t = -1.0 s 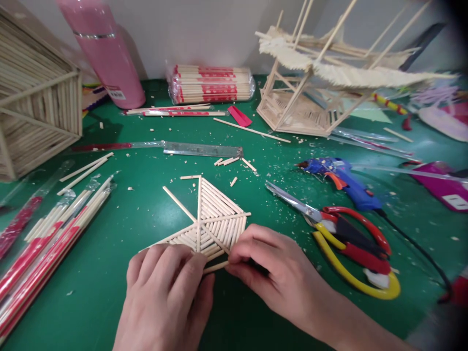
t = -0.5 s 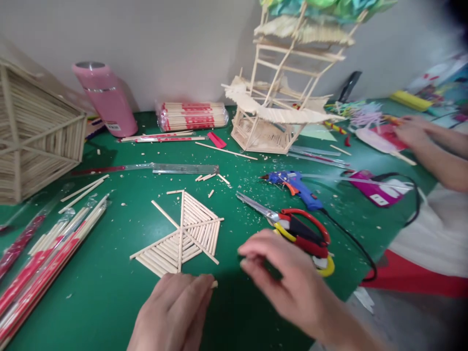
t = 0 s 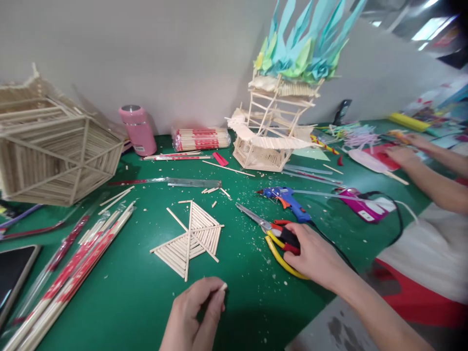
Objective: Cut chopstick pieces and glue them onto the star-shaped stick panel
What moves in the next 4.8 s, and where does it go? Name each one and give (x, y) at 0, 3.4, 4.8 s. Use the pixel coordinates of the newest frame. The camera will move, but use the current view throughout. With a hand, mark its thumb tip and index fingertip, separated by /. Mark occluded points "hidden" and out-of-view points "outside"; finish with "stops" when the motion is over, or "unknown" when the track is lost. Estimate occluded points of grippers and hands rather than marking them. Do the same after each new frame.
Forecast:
short wooden chopstick piece: (223, 288) (207, 294) (209, 298)
red and yellow handled scissors: (276, 235) (253, 322) (251, 313)
left hand: (224, 288)/(229, 299) (199, 293)/(205, 312) (202, 292)/(197, 312)
right hand: (289, 248)/(282, 232) outside/(252, 312) (255, 337)/(258, 312)

